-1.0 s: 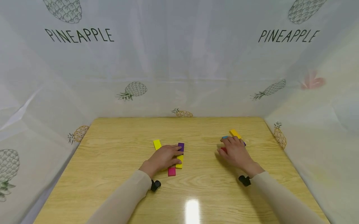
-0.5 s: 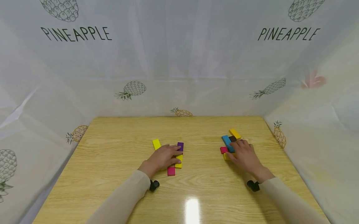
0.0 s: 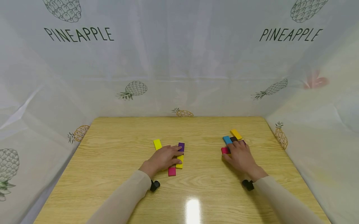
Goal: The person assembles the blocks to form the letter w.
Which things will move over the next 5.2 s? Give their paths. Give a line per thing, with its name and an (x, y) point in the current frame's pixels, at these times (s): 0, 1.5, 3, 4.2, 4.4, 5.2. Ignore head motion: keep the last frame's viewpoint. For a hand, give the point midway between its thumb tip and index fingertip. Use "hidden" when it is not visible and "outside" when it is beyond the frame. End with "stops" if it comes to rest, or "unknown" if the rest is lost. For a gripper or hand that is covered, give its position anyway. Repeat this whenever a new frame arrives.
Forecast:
pink square block: (225, 151) (218, 149) (189, 141) stops
right hand: (228, 153) (222, 152) (191, 143) (189, 143) (189, 142) (202, 143)

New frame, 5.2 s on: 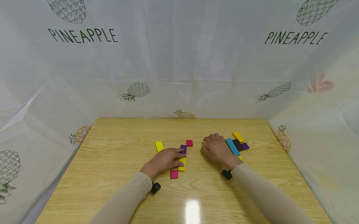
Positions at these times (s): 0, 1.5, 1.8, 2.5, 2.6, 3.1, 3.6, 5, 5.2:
yellow rectangular block: (240, 159) (234, 160) (233, 159) (223, 164) (221, 166) (220, 167) (217, 165) (198, 151) (198, 151)
right hand: (205, 145) (240, 162) (239, 163) (228, 172) (226, 173) (223, 168) (219, 167) (198, 153) (198, 153)

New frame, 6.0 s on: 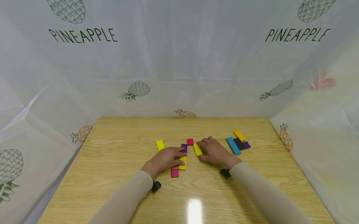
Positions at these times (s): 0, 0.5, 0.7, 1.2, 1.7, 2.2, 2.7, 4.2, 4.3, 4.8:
dark brown rectangular block: (239, 144) (239, 144) (239, 144) (239, 144) (239, 144) (239, 144) (239, 144) (225, 161) (220, 159) (212, 155)

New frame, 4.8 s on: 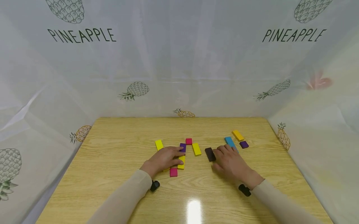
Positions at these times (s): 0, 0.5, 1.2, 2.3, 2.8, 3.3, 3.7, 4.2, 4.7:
dark brown rectangular block: (210, 154) (210, 154) (211, 157) (201, 163) stops
right hand: (215, 160) (212, 155) (213, 159) (204, 165) stops

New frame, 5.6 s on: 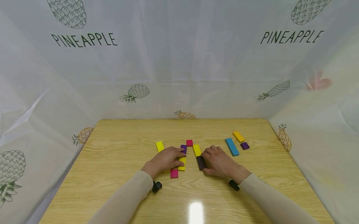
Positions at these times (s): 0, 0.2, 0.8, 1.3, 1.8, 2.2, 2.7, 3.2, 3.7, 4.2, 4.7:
purple square block: (245, 146) (245, 146) (245, 146) (245, 146) (245, 146) (245, 146) (245, 146) (245, 145) (246, 147) (241, 146) (227, 155)
left hand: (186, 162) (186, 162) (193, 158) (202, 165) stops
right hand: (203, 165) (203, 165) (211, 157) (222, 157) (229, 156) (242, 152) (251, 148) (250, 148) (251, 151) (246, 151) (231, 158)

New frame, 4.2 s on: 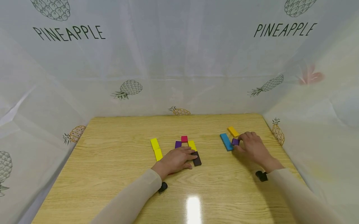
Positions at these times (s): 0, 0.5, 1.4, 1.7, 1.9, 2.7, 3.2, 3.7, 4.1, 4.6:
purple square block: (236, 142) (221, 151) (207, 165) stops
right hand: (240, 146) (226, 154) (210, 168) (209, 170) (209, 170) (208, 170) (212, 163) (229, 152) (233, 153) (226, 160)

